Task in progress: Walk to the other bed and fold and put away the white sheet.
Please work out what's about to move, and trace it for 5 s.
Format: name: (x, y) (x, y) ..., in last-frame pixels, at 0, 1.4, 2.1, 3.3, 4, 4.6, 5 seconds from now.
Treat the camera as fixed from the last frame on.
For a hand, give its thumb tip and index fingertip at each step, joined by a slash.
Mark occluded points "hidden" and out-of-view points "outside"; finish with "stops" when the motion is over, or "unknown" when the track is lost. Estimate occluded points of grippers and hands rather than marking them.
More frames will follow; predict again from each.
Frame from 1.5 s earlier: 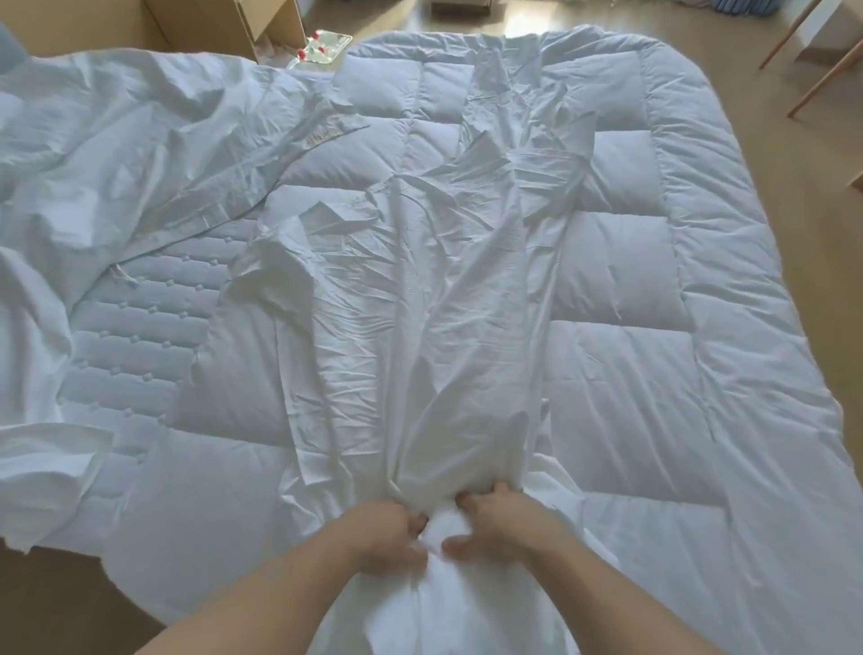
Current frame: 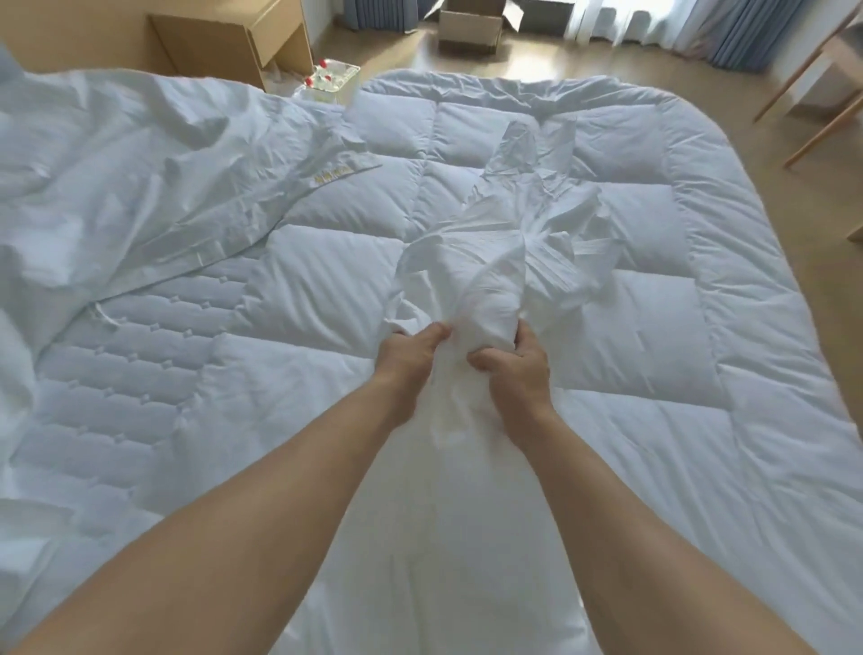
white sheet: (472, 365) outside (515, 515) outside outside outside outside
left hand: (454, 324)/(438, 336) outside (481, 448)/(440, 398) (479, 644)/outside outside outside outside/(347, 640)
right hand: (473, 360)/(477, 321) outside (546, 470)/(609, 419) outside outside outside/(508, 595) outside/(532, 553)

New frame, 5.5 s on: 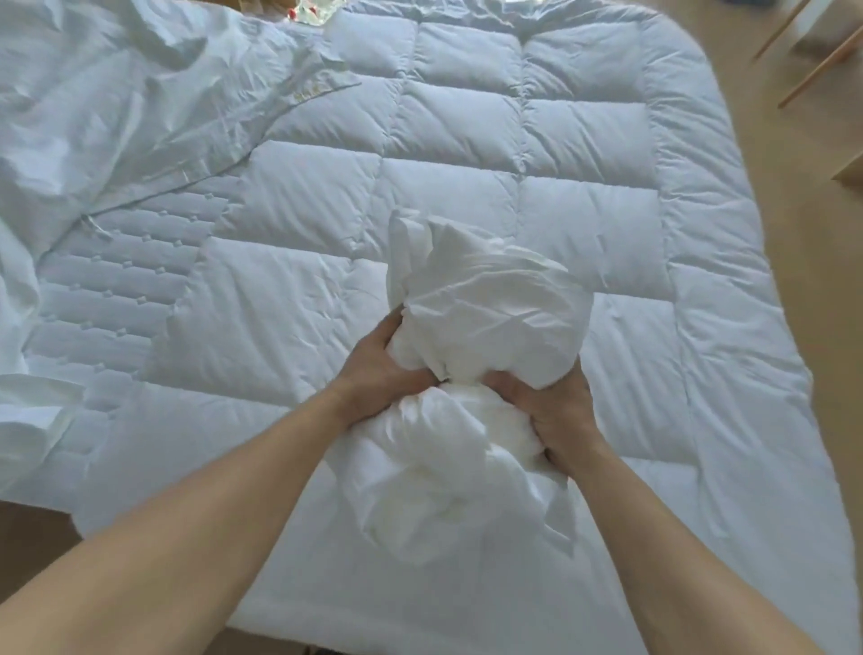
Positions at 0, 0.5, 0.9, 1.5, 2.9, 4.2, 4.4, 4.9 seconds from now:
white sheet: (465, 385) (471, 380) (460, 382) (468, 403) (455, 423) (444, 403) stops
left hand: (449, 373)/(419, 305) (457, 391)/(434, 329) (461, 410)/(429, 349) (450, 390)/(349, 364) (425, 385)/(357, 375) (393, 356)/(397, 387) (402, 357)/(402, 391) (420, 351)/(414, 304)
right hand: (481, 381)/(531, 331) (527, 393)/(620, 354) (448, 345)/(458, 292) (463, 365)/(518, 311) (459, 370)/(506, 355) (470, 373)/(486, 420) (458, 357)/(482, 318) (437, 367)/(462, 336)

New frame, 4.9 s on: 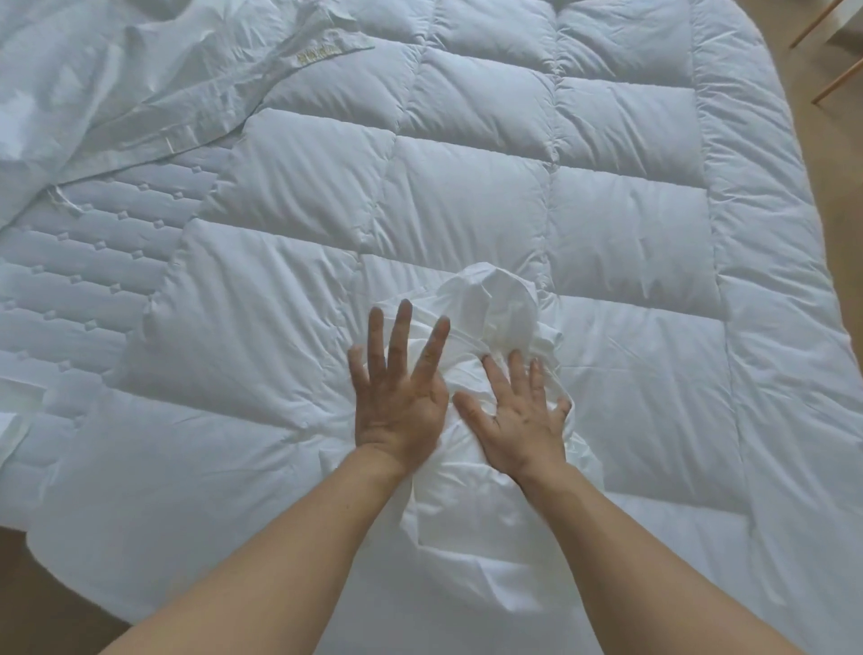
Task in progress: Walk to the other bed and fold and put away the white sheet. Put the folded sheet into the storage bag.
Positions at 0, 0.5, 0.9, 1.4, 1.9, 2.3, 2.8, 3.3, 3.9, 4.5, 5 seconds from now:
white sheet: (465, 432) (474, 430) (468, 445) (469, 495) (774, 477) hidden hidden hidden hidden hidden hidden
left hand: (440, 375)/(436, 318) (458, 379)/(439, 347) (458, 392)/(438, 367) (473, 469)/(432, 444) (831, 344)/(664, 242) unknown
right hand: (460, 395)/(486, 352) (463, 405)/(519, 359) (463, 422)/(522, 375) (470, 504)/(494, 440) outside unknown

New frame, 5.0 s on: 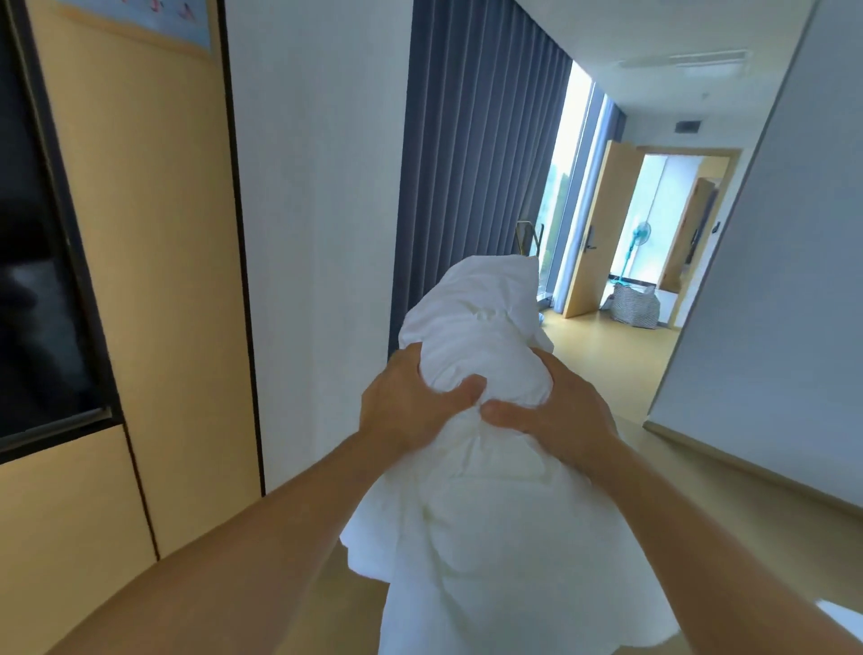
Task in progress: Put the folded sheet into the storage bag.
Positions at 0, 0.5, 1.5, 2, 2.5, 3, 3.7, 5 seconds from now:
white sheet: (488, 459) (557, 372) (595, 294) (613, 279) (601, 264) (602, 260) (602, 251) (635, 242)
left hand: (482, 377)/(438, 358) (560, 316)/(528, 300) (599, 268)/(586, 264) (614, 259)/(599, 256) (602, 247)/(593, 247) (604, 247)/(594, 246) (602, 240)/(596, 239) (637, 234)/(633, 235)
right hand: (478, 405)/(511, 344) (553, 330)/(577, 306) (595, 272)/(614, 263) (613, 262)/(624, 255) (600, 250)/(612, 244) (603, 249)/(612, 244) (602, 242)/(610, 237) (636, 236)/(643, 233)

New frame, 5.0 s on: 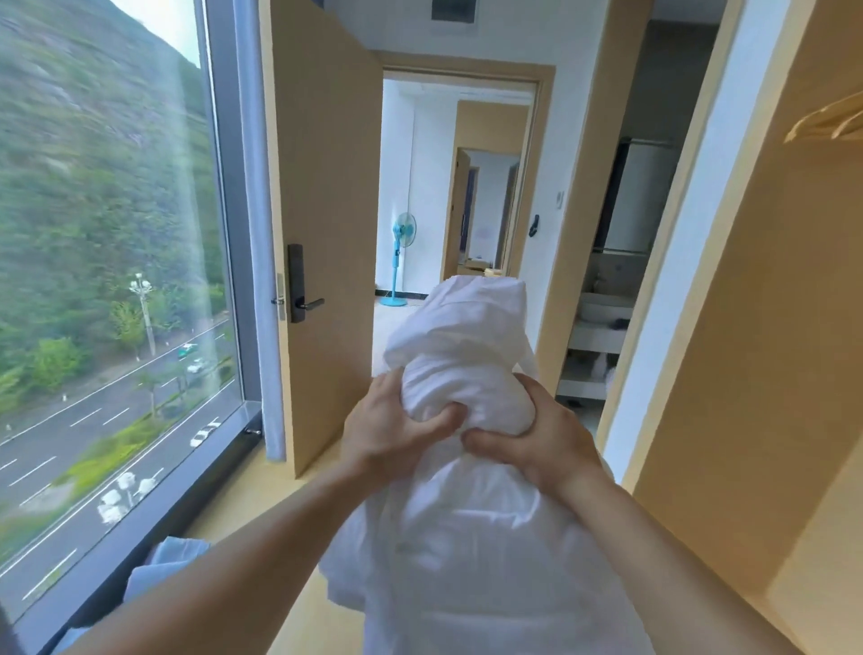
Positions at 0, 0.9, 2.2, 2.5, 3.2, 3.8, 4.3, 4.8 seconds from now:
white sheet: (465, 479) (471, 321) (457, 272) (452, 270) (434, 301) (429, 349) (431, 346) (429, 365)
houndstooth storage bag: hidden hidden hidden (417, 371) (417, 371) (417, 371) (428, 351) (432, 353)
left hand: (460, 407)/(429, 381) (467, 295)/(450, 292) (455, 259)/(446, 256) (449, 257)/(442, 255) (431, 289)/(425, 285) (411, 344)/(399, 341) (409, 339)/(410, 342) (407, 334)/(404, 336)
right hand: (463, 438)/(494, 377) (472, 299)/(480, 283) (457, 259)/(463, 254) (450, 258)/(458, 254) (432, 291)/(438, 290) (428, 340)/(433, 339) (428, 338)/(436, 337) (441, 354)/(442, 357)

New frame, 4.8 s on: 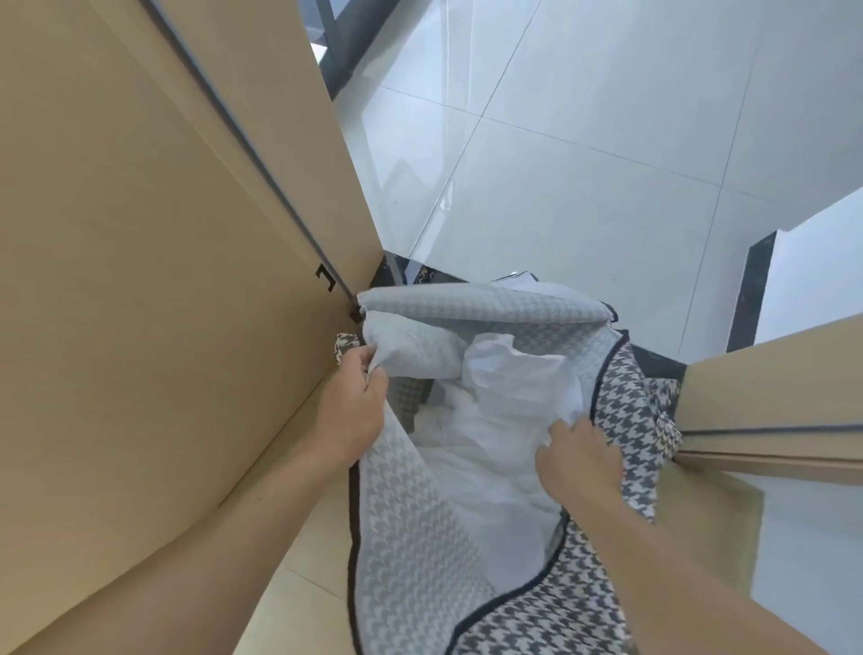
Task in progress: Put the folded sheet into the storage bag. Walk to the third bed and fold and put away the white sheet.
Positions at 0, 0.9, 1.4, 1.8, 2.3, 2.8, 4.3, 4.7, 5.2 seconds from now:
houndstooth storage bag: (492, 486) outside outside hidden hidden hidden hidden hidden hidden
left hand: (379, 360)/(376, 341) outside unknown
right hand: (553, 439)/(556, 433) (285, 447)/(315, 331) unknown

